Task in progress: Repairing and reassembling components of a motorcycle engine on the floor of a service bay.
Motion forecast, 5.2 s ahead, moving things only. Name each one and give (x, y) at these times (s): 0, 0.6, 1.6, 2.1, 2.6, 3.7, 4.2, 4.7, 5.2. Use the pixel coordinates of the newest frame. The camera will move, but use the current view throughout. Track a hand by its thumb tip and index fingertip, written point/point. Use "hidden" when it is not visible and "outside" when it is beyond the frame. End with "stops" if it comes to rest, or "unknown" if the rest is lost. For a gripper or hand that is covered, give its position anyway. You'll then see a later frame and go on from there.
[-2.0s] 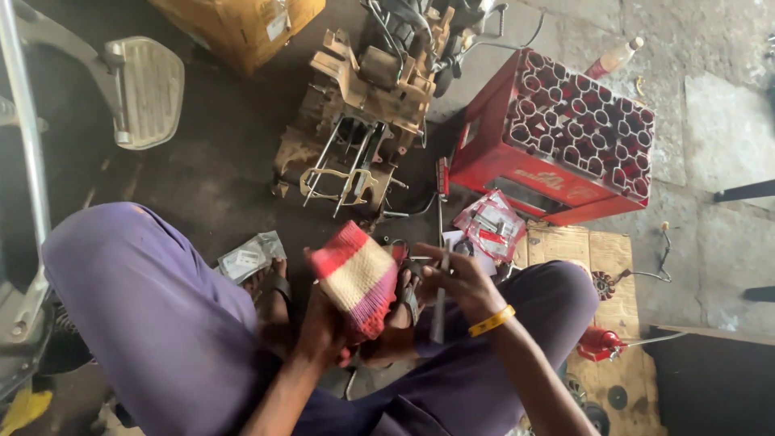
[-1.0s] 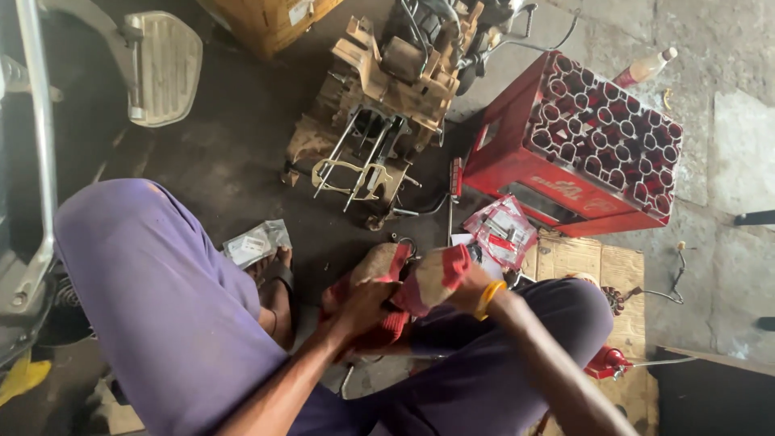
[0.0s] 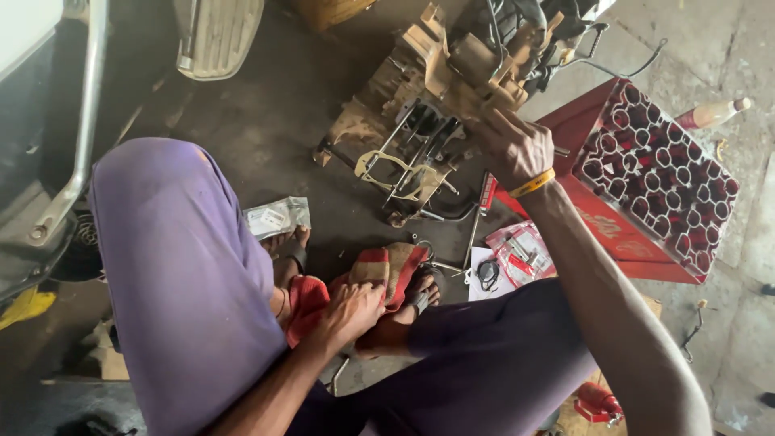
flat metal scraper blade: (557, 150) (551, 156) (546, 172) hidden hidden hidden hidden hidden hidden
left hand: (385, 304)/(378, 291) (385, 306)/(379, 292) (360, 173)/(353, 172) (361, 174)/(352, 174) (360, 174)/(351, 175) (362, 172)/(353, 174) (361, 174)/(352, 177) (320, 181)/(325, 185) (381, 223)/(387, 210)
right hand: (479, 139)/(468, 121) (475, 145)/(465, 133) (476, 154)/(466, 140) (476, 153)/(464, 143) (471, 152)/(467, 142) (448, 183)/(446, 171) (444, 185)/(447, 179) (437, 186)/(442, 167) (435, 209)/(430, 202)

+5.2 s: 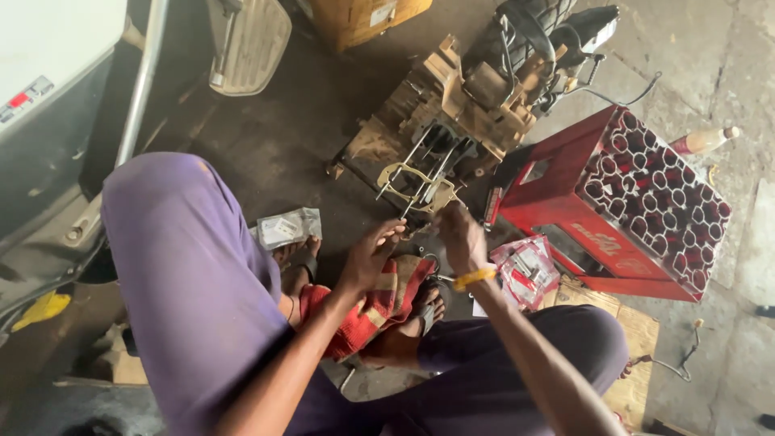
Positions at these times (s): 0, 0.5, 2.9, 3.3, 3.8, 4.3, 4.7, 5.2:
flat metal scraper blade: hidden (369, 222) (352, 131) (349, 113) (350, 116) (349, 120) (346, 124) (343, 146)
left hand: (394, 235)/(400, 223) (360, 225)/(353, 219) (392, 145)/(427, 135) (396, 137)/(426, 125) (393, 138)/(421, 125) (403, 155)/(422, 126) (403, 139)/(417, 113) (398, 144)/(408, 134)
right hand: (444, 224)/(440, 217) (471, 218)/(467, 214) (545, 391)/(548, 378) (477, 155)/(485, 114) (463, 133)/(469, 107) stops

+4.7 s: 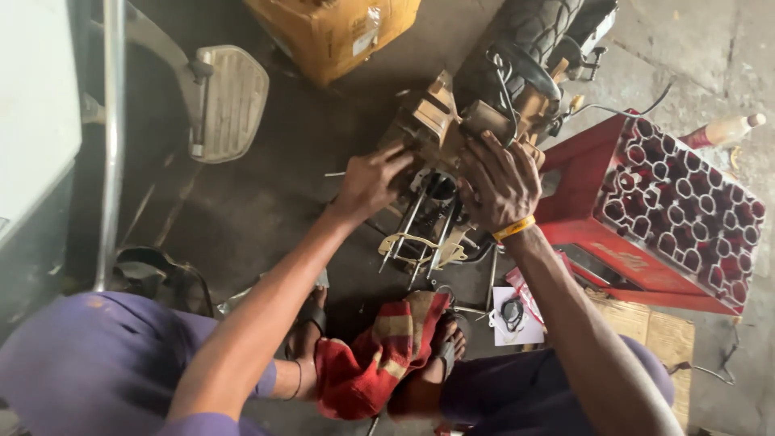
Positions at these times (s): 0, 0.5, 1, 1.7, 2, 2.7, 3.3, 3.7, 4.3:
flat metal scraper blade: (337, 174) (336, 199) hidden hidden hidden hidden hidden (348, 173) (354, 163)
left hand: (400, 181)/(412, 154) (395, 187)/(404, 178) (400, 206)/(402, 195) (415, 217)/(410, 203) (413, 214)/(408, 202) (416, 218)/(411, 202) (402, 205)/(399, 198) (404, 176)/(416, 167) (400, 184)/(421, 159)
right hand: (463, 175)/(465, 150) (469, 177)/(469, 152) (472, 174)/(476, 153) (473, 176)/(475, 157) stops

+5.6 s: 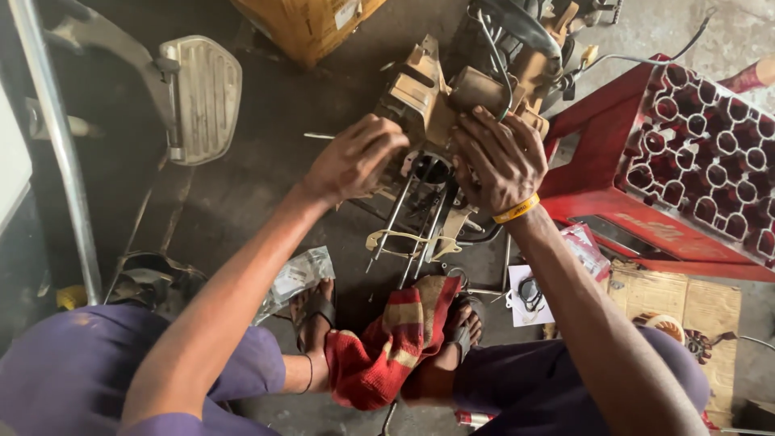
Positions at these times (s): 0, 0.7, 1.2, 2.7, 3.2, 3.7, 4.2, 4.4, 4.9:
red and beige striped rag: (391, 344) (391, 344) (391, 344) (391, 344) (391, 344) (391, 344) (389, 353) (393, 360) (398, 367)
flat metal scraper blade: (321, 137) (318, 144) (321, 129) (322, 151) (319, 179) (310, 187) (363, 319) (393, 339) (453, 282)
left hand: (391, 150)/(406, 143) (373, 165)/(398, 144) (388, 154)/(411, 142) (402, 167)/(405, 148) (397, 170)/(399, 162) (378, 184)/(395, 169) (373, 272)/(375, 281) (400, 289)/(393, 298) (408, 330)/(395, 313)
right hand: (460, 148)/(455, 129) (459, 151)/(454, 132) (458, 151)/(452, 133) (460, 150)/(457, 130) (462, 153)/(458, 129) (467, 152)/(461, 127) (399, 334)/(404, 314) (396, 316)/(398, 310) (464, 290)/(463, 286)

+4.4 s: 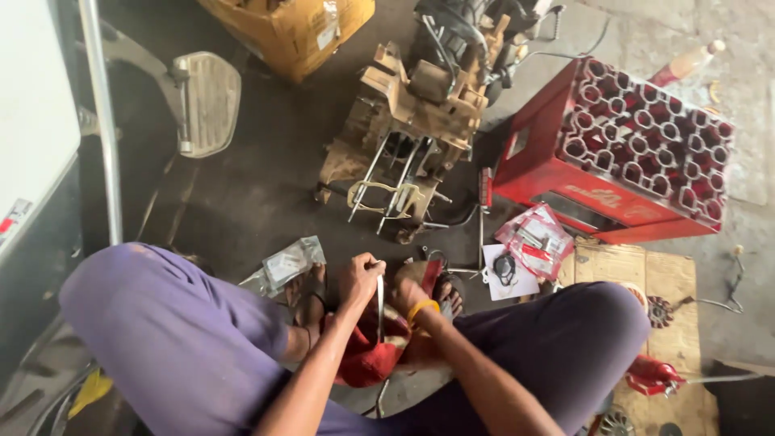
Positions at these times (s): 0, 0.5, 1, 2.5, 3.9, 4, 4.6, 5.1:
red and beige striped rag: (383, 329) (383, 320) (384, 316) (366, 320) (369, 289) (373, 286) (353, 258) (353, 258)
flat metal scraper blade: (380, 305) (430, 252) (431, 268) (411, 88) hidden hidden hidden hidden
left hand: (383, 260)/(379, 270) (391, 291)/(380, 281) (378, 318)/(376, 303) (389, 351)/(378, 328) (387, 283)/(370, 278) (380, 278)/(369, 273) (375, 151)/(376, 158) (376, 157)/(373, 141)
right hand: (384, 292)/(386, 288) (440, 257)/(439, 255) (453, 265)/(443, 256) (393, 144)/(376, 139) (403, 290)/(401, 281) (405, 286)/(402, 273) (395, 231)/(393, 228) (393, 185)/(400, 181)

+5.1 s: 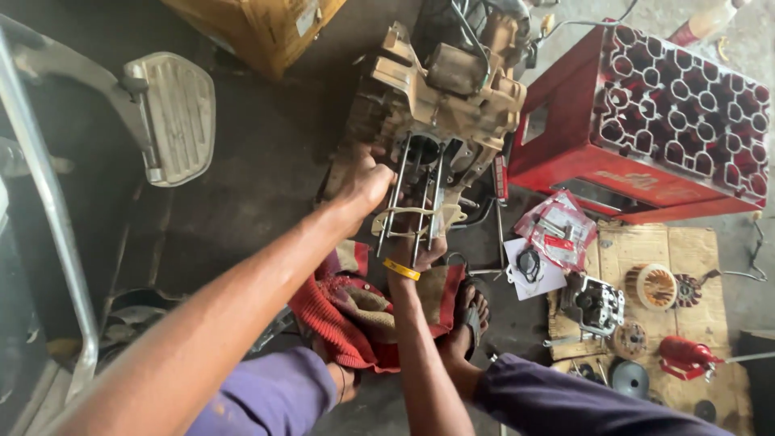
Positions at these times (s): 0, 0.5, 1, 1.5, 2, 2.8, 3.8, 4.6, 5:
left hand: (391, 176)/(382, 152) (388, 196)/(389, 160) (397, 207)/(397, 171) (401, 204)/(404, 171) (396, 203)/(402, 176) (403, 207)/(404, 181) (403, 208)/(404, 182) (408, 216)/(405, 193) (397, 213)/(396, 191)
right hand: (417, 209)/(422, 200) (394, 204)/(396, 196) (387, 206)/(392, 198) (391, 204)/(400, 195) (395, 203)/(409, 192) (408, 215)/(405, 195) (418, 231)/(413, 220) (412, 284)/(409, 275) (422, 233)/(421, 228)

